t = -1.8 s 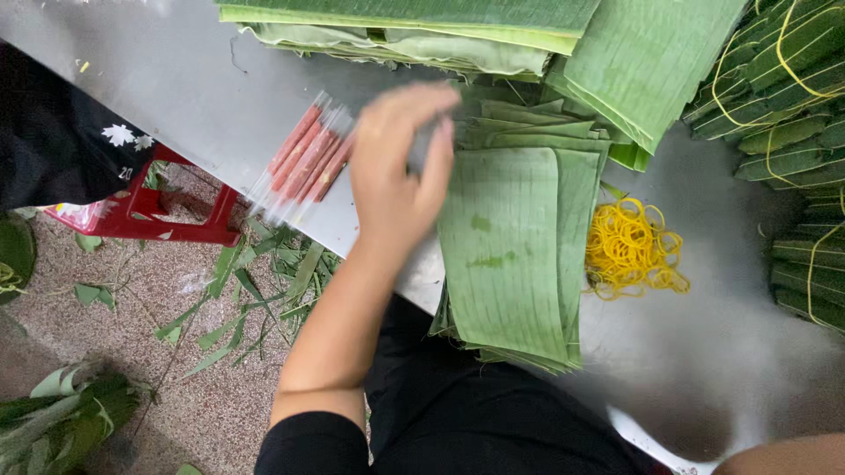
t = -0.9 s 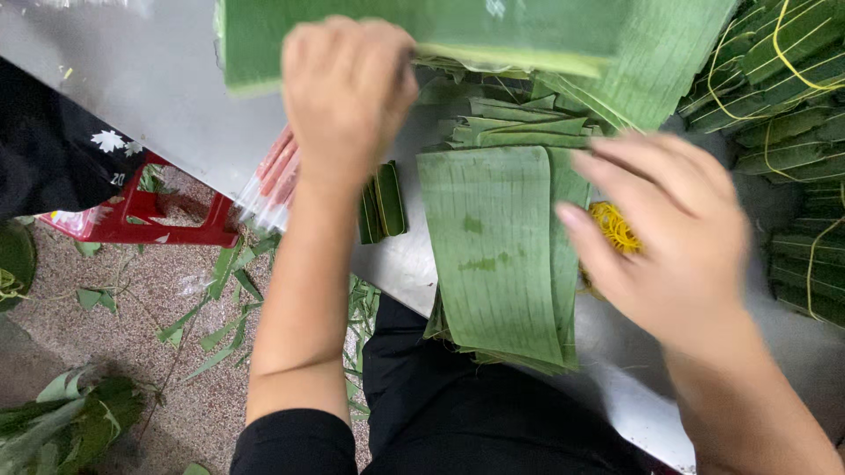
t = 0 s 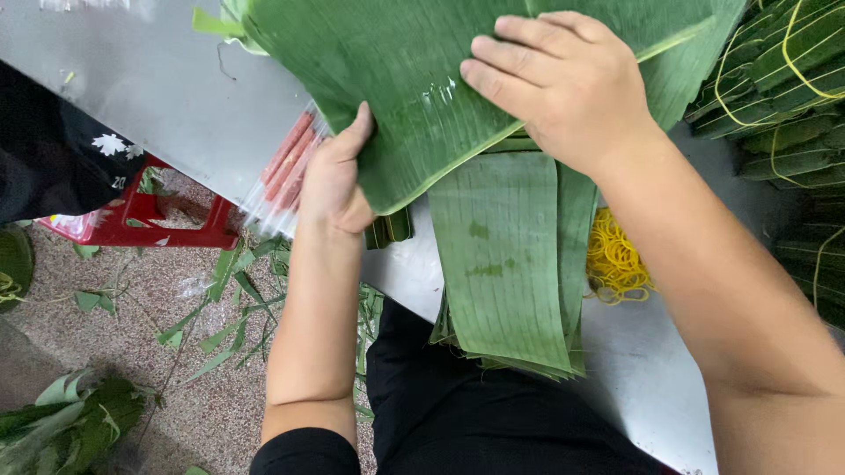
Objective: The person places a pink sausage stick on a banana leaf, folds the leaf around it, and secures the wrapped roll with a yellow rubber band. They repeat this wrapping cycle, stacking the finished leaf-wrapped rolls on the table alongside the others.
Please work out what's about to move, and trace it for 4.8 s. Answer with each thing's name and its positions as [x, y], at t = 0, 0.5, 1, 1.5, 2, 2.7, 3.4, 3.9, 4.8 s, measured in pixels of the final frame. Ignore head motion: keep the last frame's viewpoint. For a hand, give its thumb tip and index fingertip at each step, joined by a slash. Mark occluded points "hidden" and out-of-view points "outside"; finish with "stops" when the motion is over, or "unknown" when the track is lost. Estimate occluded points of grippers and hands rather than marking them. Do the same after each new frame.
torn banana leaf piece: hidden [118, 139] [515, 343] [503, 353] [517, 262] [529, 257] [518, 267] [530, 250] [528, 272]
pink sausage stick: hidden hidden hidden hidden hidden [314, 161] [513, 300] hidden hidden
left hand: [365, 114]/[388, 95] [119, 136]/[118, 114] [443, 242]/[485, 247] [507, 351]/[513, 334] [462, 281]/[452, 224] [333, 178]/[314, 160] [477, 305]/[468, 299] [494, 307]/[507, 284] [501, 358]/[510, 340]

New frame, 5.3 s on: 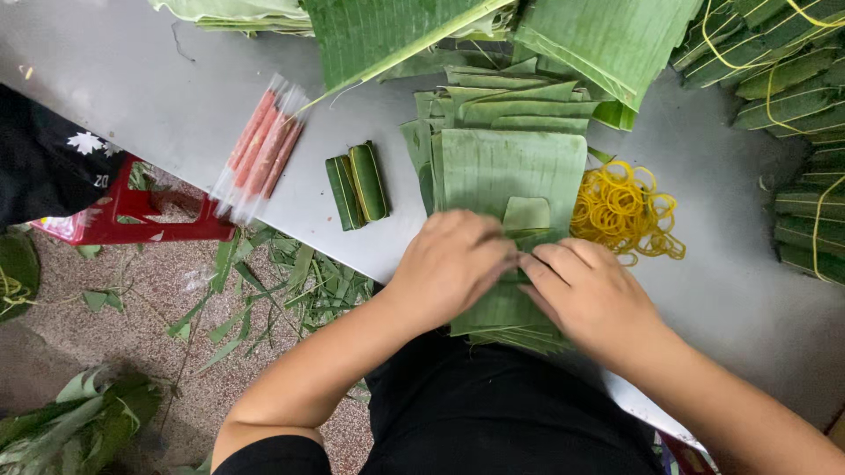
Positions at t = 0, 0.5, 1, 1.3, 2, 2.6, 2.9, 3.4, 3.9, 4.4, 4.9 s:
banana leaf roll wrapper: [510, 205] [510, 215] [513, 195] [508, 158] [485, 242] [516, 281] [490, 279] [532, 319] [527, 301] [540, 312] [522, 286]
left hand: [509, 275]/[508, 251] [502, 263]/[501, 235] [503, 218]/[503, 186] [501, 189]/[496, 141] [493, 266]/[501, 226] [499, 344]/[494, 208] [510, 334]/[494, 214] [504, 327]/[527, 269] [514, 361]/[514, 245] [526, 367]/[532, 256] [521, 340]/[506, 230]
right hand: [528, 296]/[524, 261] [526, 262]/[517, 233] [528, 218]/[526, 184] [528, 188]/[523, 154] [516, 274]/[514, 197] [533, 334]/[524, 241] [506, 331]/[493, 242] [509, 332]/[501, 312] [553, 257]/[535, 231] [549, 257]/[540, 258] [626, 205]/[637, 195]

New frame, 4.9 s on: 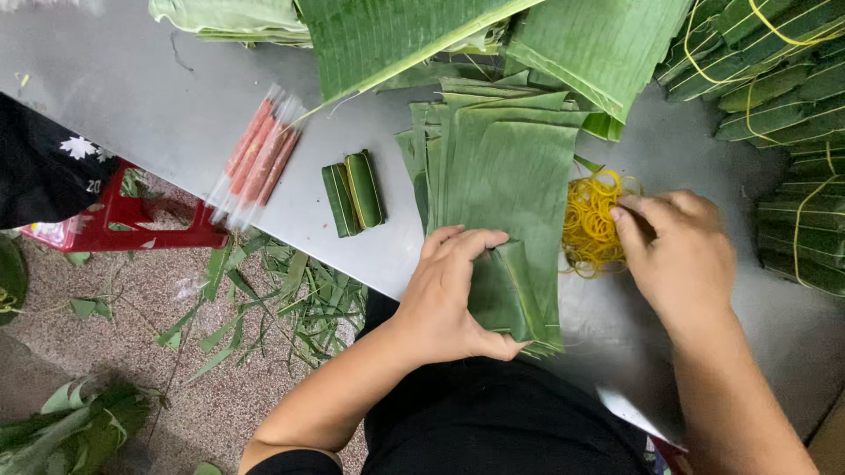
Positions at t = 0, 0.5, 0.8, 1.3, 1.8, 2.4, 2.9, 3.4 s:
large banana leaf: [403, 34] [403, 34] [403, 34] [403, 34] [403, 34] [403, 34] [403, 34] [527, 46]
banana leaf roll wrapper: [515, 293] [492, 297] [498, 287] [477, 254] [498, 321] [494, 316] [341, 210] [348, 195]
yellow rubber band: hidden [531, 271] [516, 263] [473, 276] [528, 260] [525, 310] [342, 207] [348, 195]
left hand: [514, 347]/[499, 238] [482, 363]/[512, 238] [500, 340]/[489, 235] [477, 282]/[478, 204] [521, 332]/[458, 277] [499, 375]/[508, 254] [382, 244]/[315, 177] [422, 213]/[419, 153]
right hand: [616, 214]/[627, 204] [547, 268]/[543, 267] [544, 302]/[530, 305] [507, 331]/[518, 316] [525, 289]/[502, 236] [527, 283]/[507, 275] [464, 128]/[463, 80] outside

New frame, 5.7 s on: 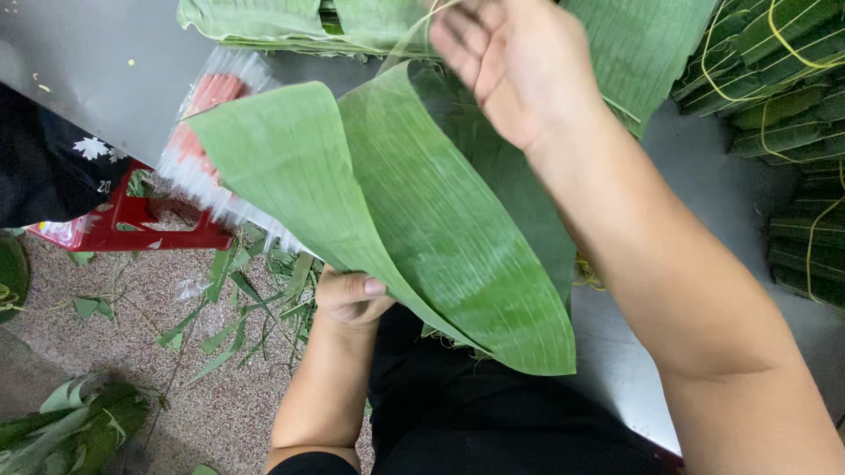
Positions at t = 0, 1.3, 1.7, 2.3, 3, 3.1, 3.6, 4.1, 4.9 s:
large banana leaf: [422, 218] hidden [478, 39] stops
torn banana leaf piece: hidden [234, 246] [390, 201] [544, 203] [512, 320] [524, 326] [532, 296] [513, 249] [508, 254]
left hand: [375, 287]/[381, 229] [240, 255]/[242, 227] [425, 245]/[434, 221] [501, 255]/[514, 225] [512, 261]/[534, 264] [530, 291]/[542, 276] [510, 350]/[518, 297] [378, 248]/[366, 233] [449, 277]/[467, 265]

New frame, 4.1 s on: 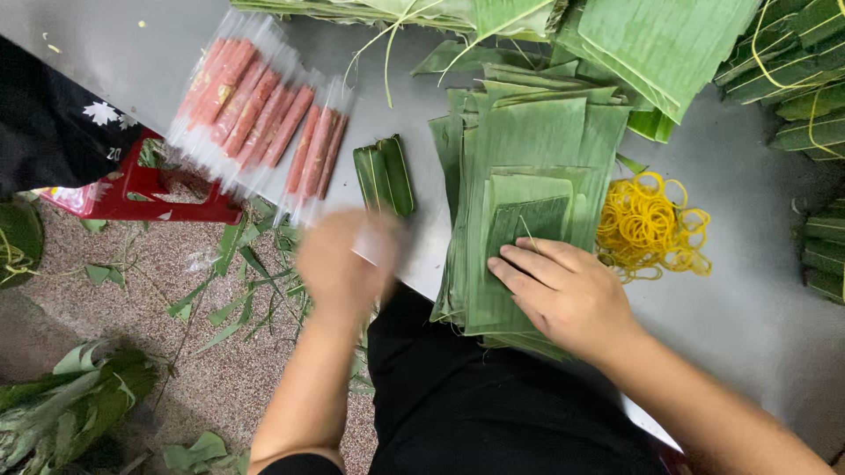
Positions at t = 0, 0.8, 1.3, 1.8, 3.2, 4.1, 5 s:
torn banana leaf piece: [526, 237] [521, 242] [519, 235] [522, 214] [516, 241] hidden hidden
banana leaf roll wrapper: [535, 148] [535, 148] [535, 148] [535, 148] [521, 182] [530, 184] [520, 243]
pink sausage stick: hidden [494, 271] [517, 266] hidden hidden hidden hidden
left hand: [388, 230]/[377, 214] [459, 262]/[478, 251] [487, 274]/[475, 268] [500, 263]/[505, 240] [500, 286]/[501, 259] [512, 217]/[517, 184] [514, 267]/[522, 224]
right hand: [516, 288]/[493, 260] [543, 298]/[539, 291] [545, 277]/[560, 275] [533, 268]/[532, 246] [525, 283]/[525, 251] [540, 216]/[538, 176] [543, 248]/[524, 202]

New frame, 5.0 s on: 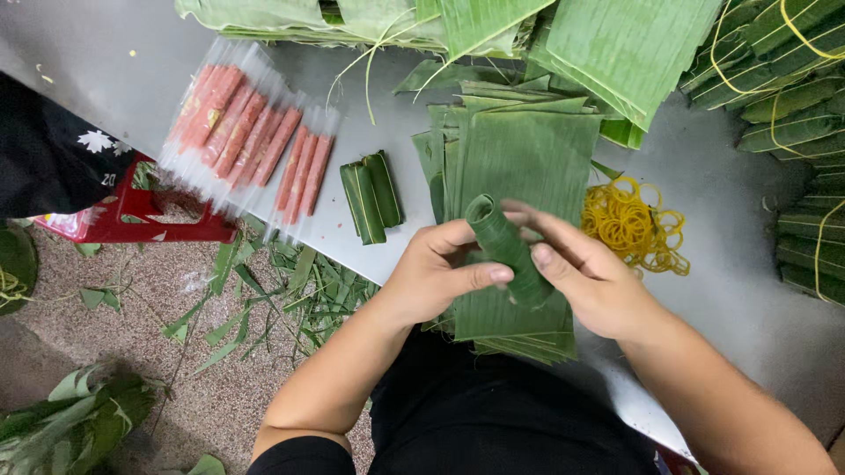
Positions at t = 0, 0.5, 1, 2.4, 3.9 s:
banana leaf roll wrapper: [508, 251] [517, 278] [511, 271] [543, 322] [477, 255]
left hand: [505, 274]/[510, 232] [513, 299]/[511, 226] [516, 322]/[504, 233] [522, 369]/[551, 268] [486, 310]/[469, 200]
right hand: [532, 255]/[511, 210] [518, 327]/[513, 258] [524, 325]/[518, 259] [560, 279]/[541, 275] [502, 329]/[514, 327]

